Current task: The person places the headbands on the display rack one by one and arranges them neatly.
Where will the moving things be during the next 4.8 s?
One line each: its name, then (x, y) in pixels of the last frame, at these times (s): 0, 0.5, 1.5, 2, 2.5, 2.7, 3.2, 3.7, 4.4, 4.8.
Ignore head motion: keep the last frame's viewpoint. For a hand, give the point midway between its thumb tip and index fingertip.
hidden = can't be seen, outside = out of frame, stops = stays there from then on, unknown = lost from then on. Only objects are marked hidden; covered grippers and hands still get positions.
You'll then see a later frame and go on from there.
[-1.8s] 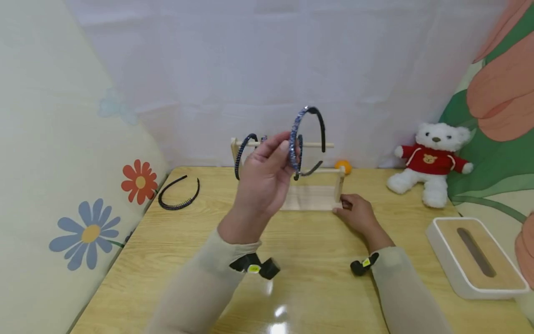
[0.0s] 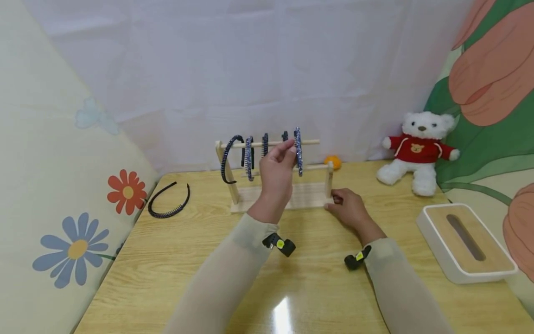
dark navy beaded headband: (168, 214) (168, 214) (168, 214) (168, 214) (168, 214) (168, 214) (168, 214) (180, 206) (175, 204) (167, 207)
left hand: (278, 144) (280, 149) (281, 153) (279, 153) (279, 155) (278, 158) (223, 180) (158, 204) (154, 208) (154, 191)

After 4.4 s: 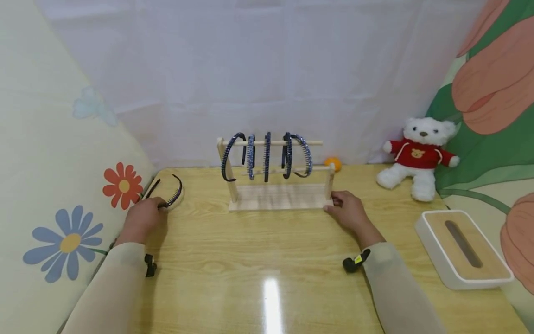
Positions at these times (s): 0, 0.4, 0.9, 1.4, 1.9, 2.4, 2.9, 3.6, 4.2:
dark navy beaded headband: (172, 200) (165, 203) (181, 200) (177, 191) (285, 182) (343, 159) (331, 156) (324, 155) (323, 155)
left hand: (151, 204) (152, 187) (159, 188) (162, 186) (264, 180) (321, 161) (311, 156) (304, 156) (302, 157)

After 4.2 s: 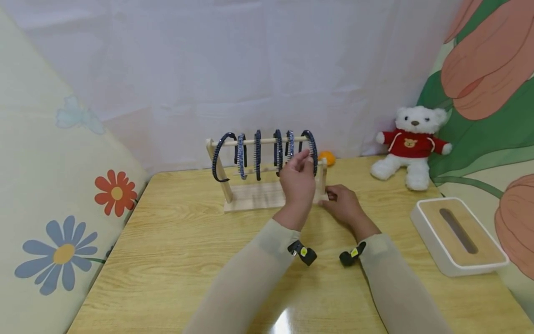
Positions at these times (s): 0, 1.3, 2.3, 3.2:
left hand: (293, 153) (293, 154) (290, 157) (247, 198)

